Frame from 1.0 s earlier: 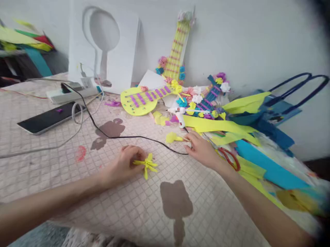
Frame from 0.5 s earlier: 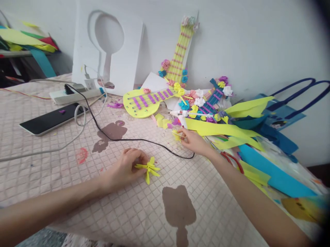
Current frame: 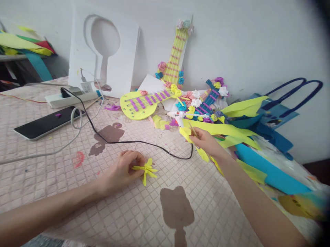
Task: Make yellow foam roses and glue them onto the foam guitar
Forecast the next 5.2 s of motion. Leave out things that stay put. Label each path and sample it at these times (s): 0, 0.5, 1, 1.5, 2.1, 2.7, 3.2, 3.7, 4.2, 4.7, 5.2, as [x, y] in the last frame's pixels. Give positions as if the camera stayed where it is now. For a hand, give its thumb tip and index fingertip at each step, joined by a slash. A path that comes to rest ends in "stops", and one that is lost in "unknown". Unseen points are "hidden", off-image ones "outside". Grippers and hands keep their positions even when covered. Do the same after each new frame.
yellow foam flower: [147, 169] [149, 168] [155, 167] [170, 166] [172, 167] [171, 170] [169, 170] [169, 170] [170, 169] [172, 171] [169, 167]
thin wooden skewer: [193, 130] [213, 139] [210, 142] [208, 145] [210, 144] [191, 157] [178, 167] [177, 168] [184, 162] [183, 168] [187, 162]
wide yellow foam scrap: [185, 132] [206, 140] [203, 142] hidden hidden hidden hidden hidden hidden hidden hidden
narrow yellow foam scrap: [203, 154] [203, 154] [203, 154] [194, 150] [194, 146] stops
left hand: [140, 170]/[142, 167] [145, 168]/[144, 164] [149, 167]/[149, 163] [162, 164]/[165, 160] [166, 168]/[168, 163] [164, 169]/[168, 165] [167, 170]/[169, 165] [167, 170]/[169, 165] [162, 168]/[169, 162] [172, 187]/[164, 182] [157, 170]/[160, 171]
right hand: [190, 138]/[186, 134] [209, 145]/[208, 136] [209, 147]/[207, 137] [204, 147]/[201, 141] [206, 146]/[203, 147] [188, 158]/[189, 160] [173, 174]/[175, 171] [173, 174]/[175, 171] [180, 167]/[181, 166] [179, 174]/[182, 175] [183, 166]/[185, 168]

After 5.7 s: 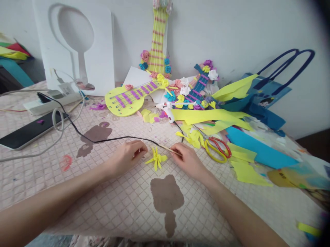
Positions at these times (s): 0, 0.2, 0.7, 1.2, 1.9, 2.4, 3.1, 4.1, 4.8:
thin wooden skewer: [172, 151] [173, 151] [170, 151] [170, 148] [166, 160] [164, 162] [163, 164] [163, 164] [166, 161]
left hand: [144, 151]/[146, 155] [145, 151]/[145, 155] [149, 154]/[151, 158] [149, 153]/[150, 157] [149, 163]/[151, 159] [151, 166]/[155, 158] [154, 168]/[156, 167] [155, 166]/[157, 167] [152, 163]/[153, 160]
right hand: [174, 154]/[172, 155] [173, 153]/[173, 156] [168, 155]/[168, 155] [173, 151]/[171, 152] [169, 163]/[166, 162] [167, 163]/[164, 163] [164, 168]/[163, 168] [164, 167]/[163, 167] [165, 166]/[165, 162]

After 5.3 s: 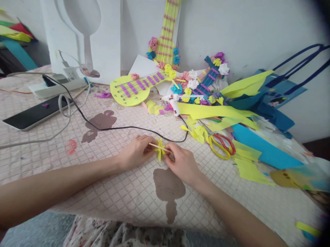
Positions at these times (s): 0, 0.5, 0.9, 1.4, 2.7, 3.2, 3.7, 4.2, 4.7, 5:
thin wooden skewer: [168, 151] [169, 152] [169, 153] [170, 158] [172, 157] [177, 155] stops
left hand: [154, 150]/[156, 149] [153, 151]/[157, 146] [158, 157]/[164, 156] [159, 160]/[165, 157] [160, 154]/[160, 156] [158, 153]/[159, 155] stops
right hand: [168, 155]/[165, 152] [169, 156]/[167, 154] [166, 156]/[166, 153] [170, 159]/[171, 160] [169, 159]/[167, 156] [163, 156]/[162, 154] stops

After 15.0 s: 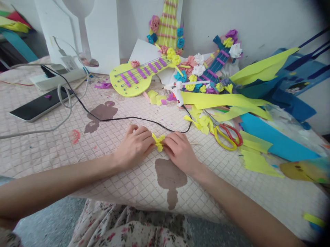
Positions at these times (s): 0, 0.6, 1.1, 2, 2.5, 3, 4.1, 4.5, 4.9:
thin wooden skewer: [175, 143] [174, 142] [173, 142] [174, 141] [174, 143] [175, 143] [173, 144] [173, 145] [182, 147]
right hand: [164, 145]/[162, 146] [162, 150]/[165, 155] [160, 152]/[161, 156] [163, 146]/[163, 147] [164, 147]/[163, 148] [162, 151]/[163, 155] [169, 144]/[169, 146] [168, 146]/[170, 148] [186, 147]/[188, 150]

